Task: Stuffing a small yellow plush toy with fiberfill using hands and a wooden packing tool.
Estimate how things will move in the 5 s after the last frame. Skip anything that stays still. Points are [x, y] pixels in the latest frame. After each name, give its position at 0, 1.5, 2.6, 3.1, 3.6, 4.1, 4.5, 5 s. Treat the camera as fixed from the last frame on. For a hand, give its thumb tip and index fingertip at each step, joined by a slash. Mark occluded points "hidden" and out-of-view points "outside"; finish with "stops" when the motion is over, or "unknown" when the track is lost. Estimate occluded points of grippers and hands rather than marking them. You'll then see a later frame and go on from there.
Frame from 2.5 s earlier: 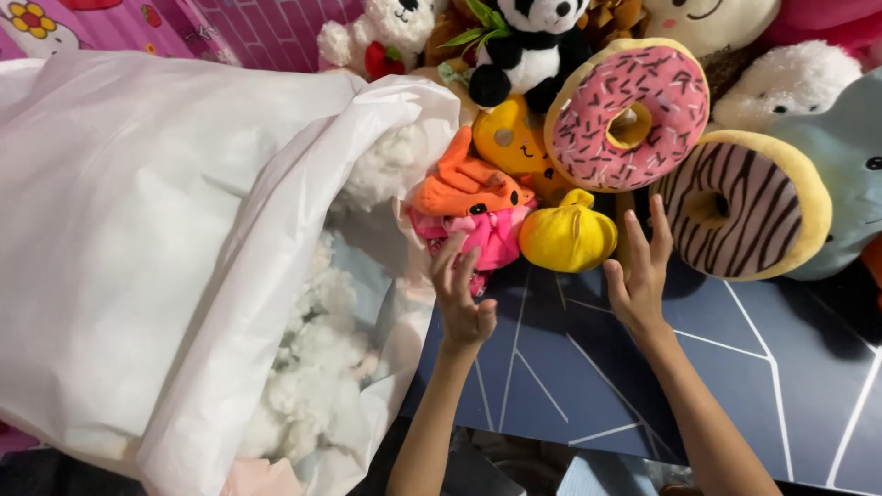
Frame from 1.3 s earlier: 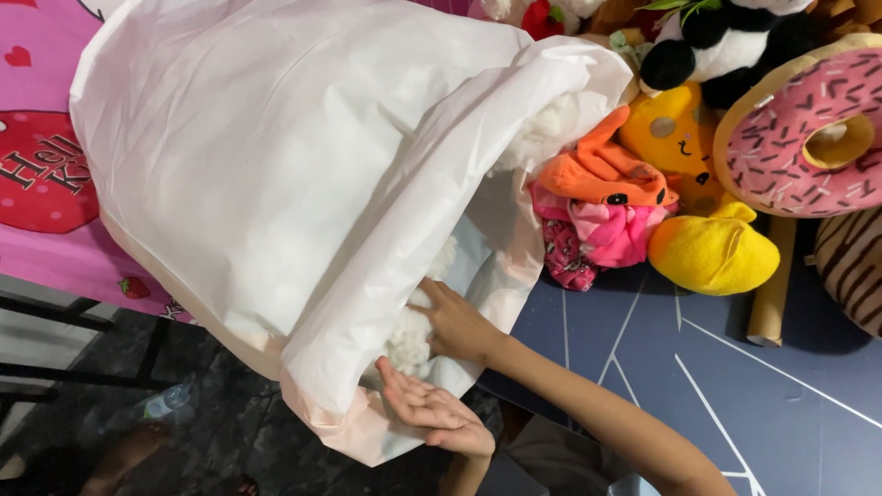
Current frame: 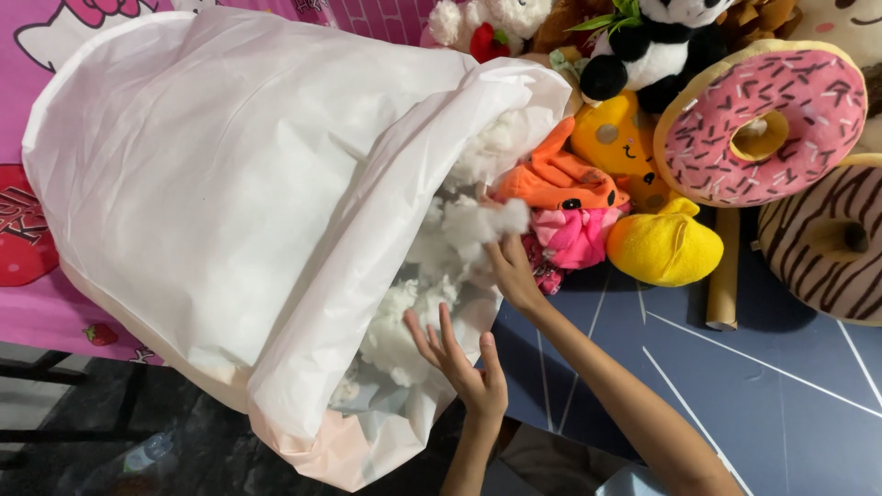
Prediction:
small yellow plush toy: [664, 247] [664, 247] [664, 247] [664, 247] [657, 239] [656, 237] [659, 239] [642, 261]
white fiberfill clump: hidden [495, 214] [662, 229] [690, 245] [731, 258] [701, 244] [674, 250] [670, 243]
white fiberfill clump: [489, 223] [532, 210] [818, 255] outside stops
left hand: [486, 332]/[441, 303] [439, 298]/[437, 267] [671, 238]/[650, 191] [683, 258]/[674, 226] [698, 272]/[701, 235] [679, 251]/[671, 230] [652, 240]/[663, 236] [660, 239]/[668, 237]
right hand: [490, 236]/[485, 217] [515, 229]/[512, 183] [770, 268]/[801, 222] [789, 259]/[807, 212] [751, 261]/[761, 246] [699, 274]/[716, 237] [682, 252]/[685, 252] [676, 238]/[686, 229]

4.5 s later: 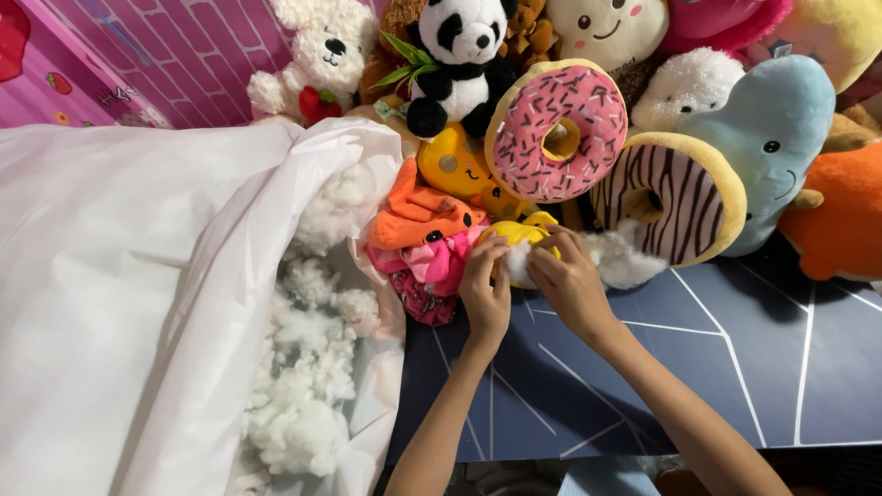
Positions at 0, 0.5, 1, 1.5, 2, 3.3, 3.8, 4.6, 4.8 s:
small yellow plush toy: [521, 245] [516, 267] [524, 263] [521, 262] [524, 262] [514, 261] [520, 260] [532, 263] [533, 265]
wooden packing stick: [573, 216] [573, 216] [573, 216] [582, 262] [602, 224] [540, 237] [571, 230] [607, 245] [615, 223]
white fiberfill clump: [624, 258] [624, 258] [624, 258] [637, 272] [578, 291] stops
left hand: [501, 257]/[508, 251] [507, 255]/[512, 252] [505, 256]/[500, 237] [503, 256]/[500, 244] [504, 255]/[506, 242] [496, 248]/[491, 252] [491, 249]/[491, 251] [501, 266]/[502, 265] [505, 265]/[503, 267]
right hand: [528, 260]/[530, 260] [525, 246]/[527, 237] [599, 273]/[594, 260] [570, 298]/[565, 268] [616, 221]/[610, 197] [537, 219]/[543, 247] [597, 197]/[598, 227] [654, 220]/[644, 243] [666, 193]/[655, 222]

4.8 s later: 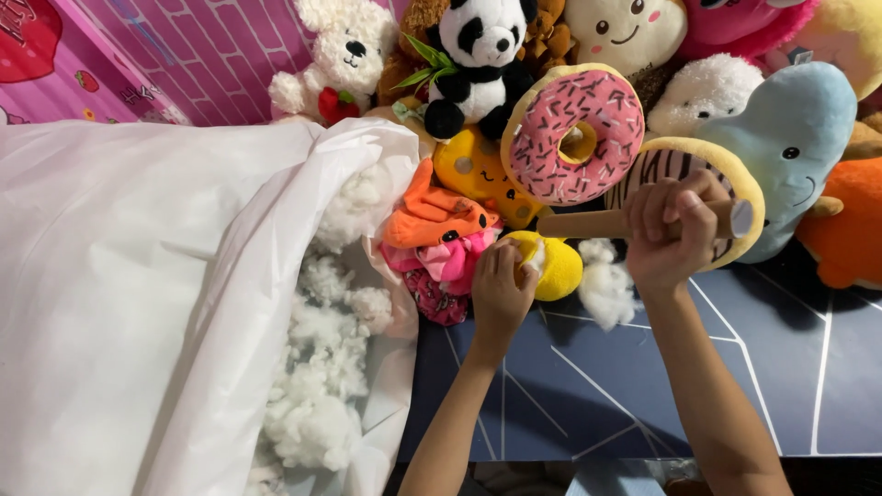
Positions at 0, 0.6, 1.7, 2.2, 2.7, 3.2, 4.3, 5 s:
wooden packing stick: [637, 222] [602, 255] [607, 255] [627, 252] [621, 252] [613, 252] [609, 259] [629, 235]
left hand: [520, 264]/[519, 265] [516, 253]/[519, 259] [503, 252]/[506, 249] [554, 285]/[523, 230] [550, 289]/[527, 232] [553, 293]/[527, 232] [554, 281]/[538, 241] [541, 273]/[537, 247]
right hand: [689, 193]/[677, 222] [630, 235]/[627, 261] [641, 238]/[642, 259] [646, 239]/[650, 259] [660, 233]/[653, 257] [633, 232]/[633, 256] [621, 251]/[621, 273] [662, 202]/[656, 232]

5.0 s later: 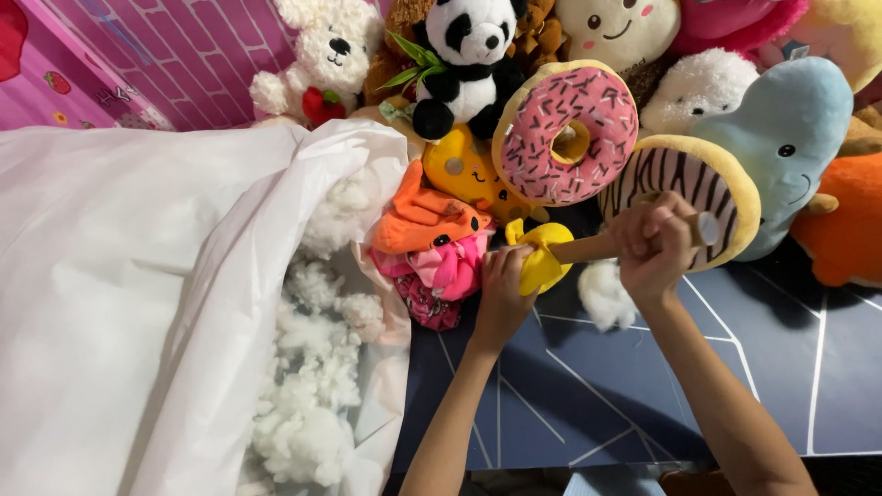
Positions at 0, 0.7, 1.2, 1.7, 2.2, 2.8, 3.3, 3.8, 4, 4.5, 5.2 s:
wooden packing stick: [627, 241] [591, 233] [566, 264] hidden [494, 268] [480, 272] hidden [576, 233] [569, 224] [699, 242] [629, 304]
left hand: [537, 278]/[533, 252] [549, 284]/[530, 246] [541, 277]/[526, 259] [543, 274]/[526, 255] [531, 264]/[525, 258] [520, 274]/[523, 270] [527, 272]/[527, 264] [533, 273]/[519, 257] [534, 278]/[518, 256] [534, 274]/[518, 248] [536, 280]/[518, 245]
right hand: [662, 208]/[656, 238] [622, 208]/[622, 235] [588, 228]/[591, 253] [593, 246]/[594, 273] [576, 241]/[578, 271] [531, 274]/[543, 289] [600, 229]/[607, 258] [580, 219]/[585, 246] [581, 212]/[587, 238] [763, 210]/[736, 223] [560, 308]/[566, 294]

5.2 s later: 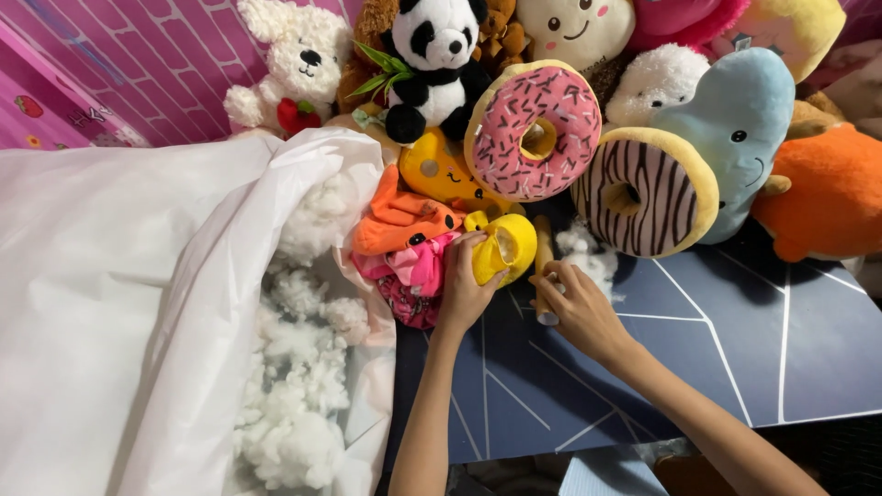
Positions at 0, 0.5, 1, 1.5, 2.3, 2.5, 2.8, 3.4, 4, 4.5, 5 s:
small yellow plush toy: [504, 248] [504, 248] [502, 247] [490, 248] [486, 248] [486, 248] [484, 247] [494, 247] [491, 250] [499, 256] [492, 247]
wooden packing stick: [546, 270] [503, 229] stops
white fiberfill clump: [590, 260] [590, 260] [571, 250] [508, 257] [496, 257] [496, 265] [498, 278] [489, 275] [486, 282] [473, 284] [484, 283]
left hand: [507, 271]/[487, 238] [507, 273]/[487, 234] [508, 274]/[501, 229] [490, 261]/[490, 256] [479, 257]/[486, 260] [479, 258]/[485, 263] [492, 267]/[496, 268] [491, 273]/[474, 225] [482, 275]/[482, 249] [473, 269]/[482, 256] [487, 267]/[490, 251]
right hand: [530, 295]/[535, 281] [566, 272]/[578, 221] [585, 247]/[581, 230] [518, 252]/[510, 229] [505, 254]/[506, 226] [505, 251]/[507, 239] [503, 234]/[504, 223] [504, 262]/[503, 237] [509, 254]/[498, 237] [513, 278]/[491, 243] [520, 253]/[497, 236]

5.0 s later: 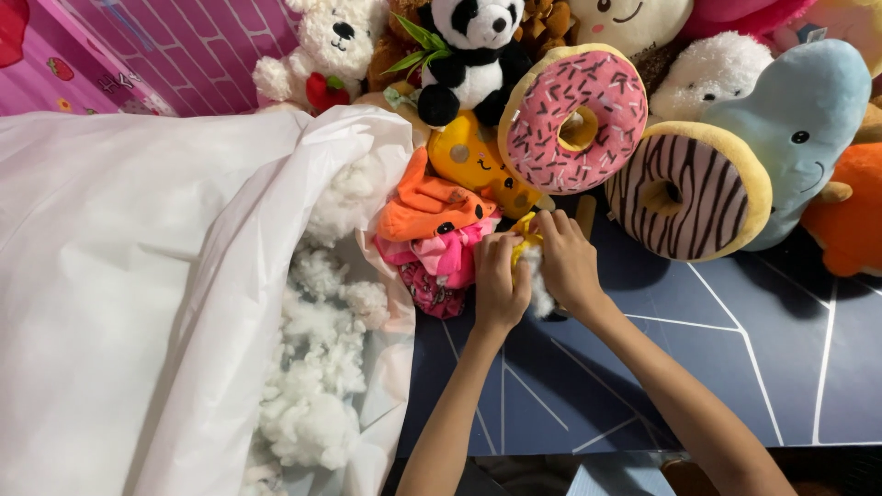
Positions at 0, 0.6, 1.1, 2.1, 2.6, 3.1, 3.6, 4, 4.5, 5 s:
white fiberfill clump: [536, 282] [526, 269] [536, 261] hidden hidden hidden hidden hidden hidden hidden
left hand: [522, 262]/[526, 245] [518, 263]/[520, 245] [523, 265]/[527, 249] [507, 261]/[513, 255] [522, 257]/[517, 218] [516, 257]/[530, 228] [535, 260]/[524, 218] [541, 278]/[544, 224] [540, 264]/[537, 223] [530, 255]/[535, 232]
right hand: [555, 249]/[533, 230] [531, 283]/[527, 235] [541, 260]/[540, 240] [526, 272]/[537, 249] [535, 263]/[536, 227] [553, 262]/[543, 223] [544, 251]/[544, 213] [546, 256]/[560, 219] [540, 254]/[543, 222] [538, 254]/[547, 228]

